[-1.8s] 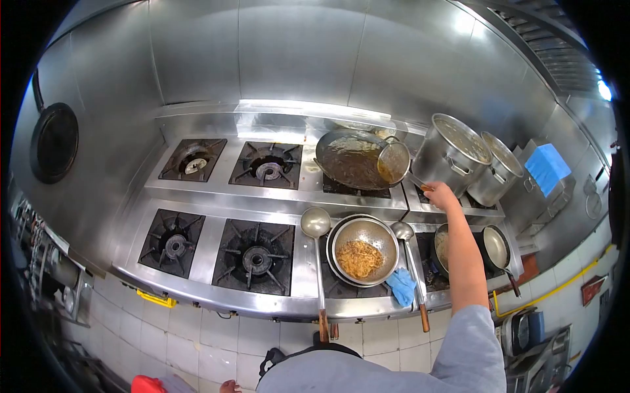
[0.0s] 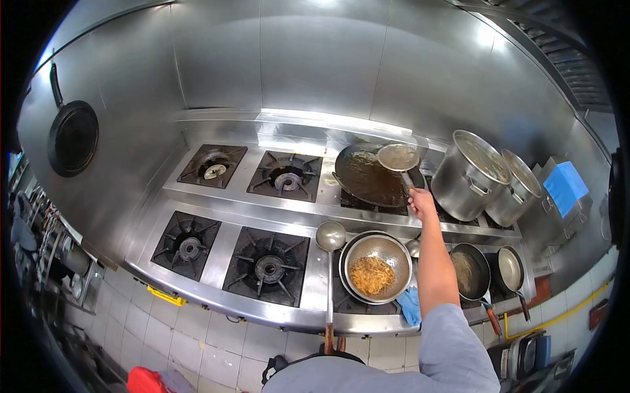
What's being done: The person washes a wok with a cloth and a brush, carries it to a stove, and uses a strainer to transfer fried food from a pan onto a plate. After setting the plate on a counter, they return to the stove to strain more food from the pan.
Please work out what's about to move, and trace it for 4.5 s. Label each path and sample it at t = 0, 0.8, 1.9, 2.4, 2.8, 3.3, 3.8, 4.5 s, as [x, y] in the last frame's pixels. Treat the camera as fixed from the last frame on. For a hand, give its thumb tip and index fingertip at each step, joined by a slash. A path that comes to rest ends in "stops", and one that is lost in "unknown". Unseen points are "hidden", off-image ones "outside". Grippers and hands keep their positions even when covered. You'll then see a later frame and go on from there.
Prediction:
mesh strainer with wooden handle: [399, 159] [383, 183] [424, 163] [395, 173] [375, 176] [367, 181] [421, 167] [385, 190]
right hand: [414, 190]/[411, 191] [413, 221]/[411, 215] [437, 202]/[442, 194] [412, 208]/[414, 201] [398, 213]/[399, 206] [404, 226]/[401, 220] [439, 209]/[443, 201] [429, 219]/[426, 216]

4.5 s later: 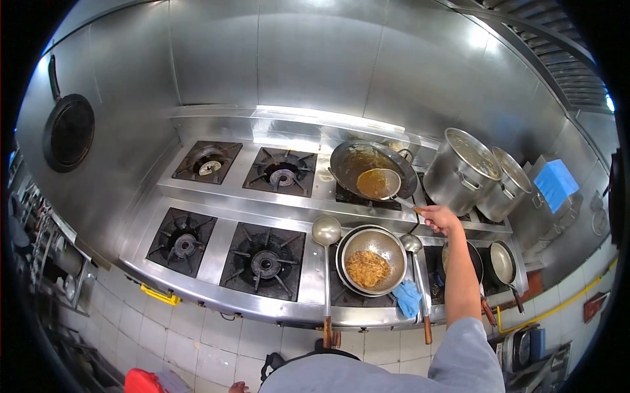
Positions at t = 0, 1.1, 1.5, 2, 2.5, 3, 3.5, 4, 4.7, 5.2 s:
mesh strainer with wooden handle: [380, 185] [395, 159] [389, 230] [373, 260] [388, 248] [421, 170] [378, 170] [362, 174] [415, 168] [382, 185]
left hand: [241, 383]/[243, 383] [244, 382]/[242, 380] [234, 366]/[235, 367] [231, 357]/[232, 357] [233, 365]/[234, 366] [229, 372]/[231, 373] outside [244, 387]/[244, 386] [240, 383]/[241, 382] [242, 387]/[240, 383]
right hand: [423, 212]/[420, 210] [412, 203]/[410, 207] [405, 315]/[410, 307] [394, 337]/[398, 320] [392, 331]/[401, 318] [429, 210]/[429, 204] [397, 205]/[396, 199] [395, 215]/[392, 208] [433, 202]/[435, 195] [414, 212]/[411, 212]

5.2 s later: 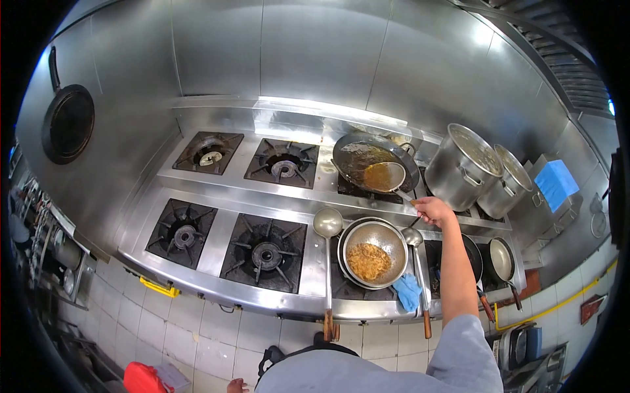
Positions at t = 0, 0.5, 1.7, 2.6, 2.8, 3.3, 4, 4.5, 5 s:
mesh strainer with wooden handle: [385, 178] [372, 171] [379, 255] [377, 262] [378, 262] [376, 259] [376, 259] [376, 259] hidden
left hand: [242, 380]/[240, 376] [237, 376]/[239, 377] [350, 288]/[352, 286] [361, 280]/[363, 281] [361, 283]/[363, 284] [363, 290]/[363, 291] outside outside outside
right hand: [417, 205]/[414, 205] [399, 204]/[396, 201] [396, 332]/[402, 315] [410, 316]/[404, 305] [415, 310]/[402, 303] [394, 321]/[384, 322] [354, 355]/[358, 358] [265, 363]/[267, 361] [200, 354]/[203, 351]

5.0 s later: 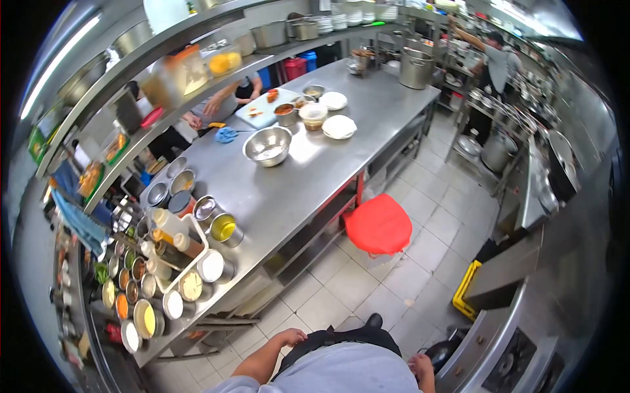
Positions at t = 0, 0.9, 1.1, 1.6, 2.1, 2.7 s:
left hand: [306, 338]/[308, 338] [323, 313]/[323, 323] [326, 266]/[323, 266] [320, 180]/[319, 176] [293, 149]/[289, 153] [270, 15]/[267, 15]
right hand: [412, 354]/[412, 353] [411, 287]/[411, 286] [414, 275]/[415, 275] [393, 241]/[394, 239] [384, 203]/[386, 206] [415, 217]/[416, 222]

